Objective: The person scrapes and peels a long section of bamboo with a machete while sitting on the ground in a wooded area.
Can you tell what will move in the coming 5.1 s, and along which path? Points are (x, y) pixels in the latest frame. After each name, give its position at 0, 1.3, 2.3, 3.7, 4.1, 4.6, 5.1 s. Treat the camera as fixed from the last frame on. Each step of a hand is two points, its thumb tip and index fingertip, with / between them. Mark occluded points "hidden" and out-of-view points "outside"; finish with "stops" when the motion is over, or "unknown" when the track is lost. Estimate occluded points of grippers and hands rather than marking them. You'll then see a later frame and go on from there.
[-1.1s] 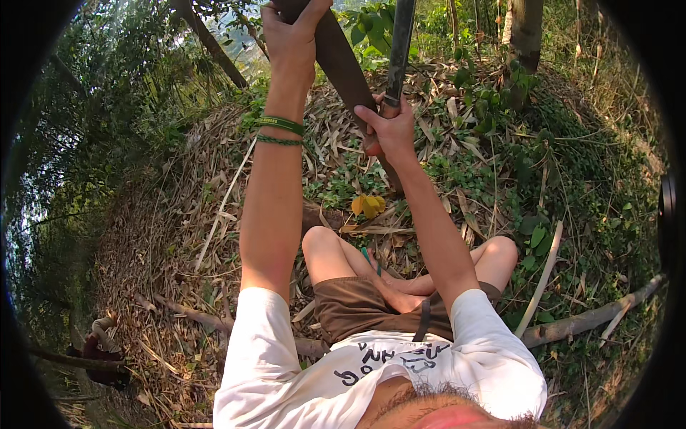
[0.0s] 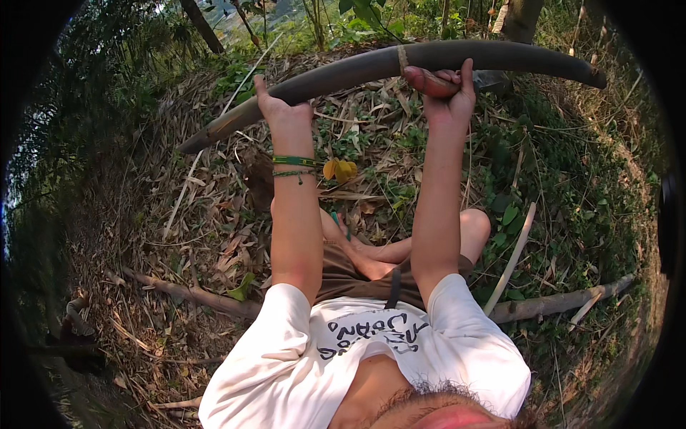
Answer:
long dark bamboo pole: (391, 61) (263, 71) (264, 98) (264, 86) (256, 93) (263, 89) (259, 85)
machete with wooden handle: (477, 79) (369, 192) (378, 123) (366, 158) (370, 96) (371, 126) (367, 173)
left hand: (251, 78)/(275, 82) (230, 27)/(239, 25) (232, 51)/(236, 65) (250, 53)/(246, 55) (235, 56)/(234, 59) (247, 50)/(235, 51) (252, 43)/(244, 42)
right hand: (472, 64)/(461, 78) (361, 205)/(365, 216) (375, 144)/(371, 158) (379, 169)/(379, 183) (373, 110)/(371, 133) (378, 141)/(382, 163) (381, 181)/(388, 200)

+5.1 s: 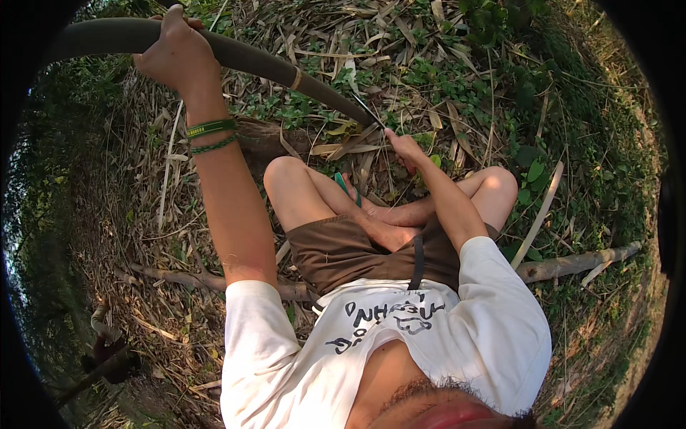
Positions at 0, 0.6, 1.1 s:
long dark bamboo pole: (214, 48) (220, 42) (204, 65)
left hand: outside (185, 6)/(174, 13) (170, 27)/(163, 39)

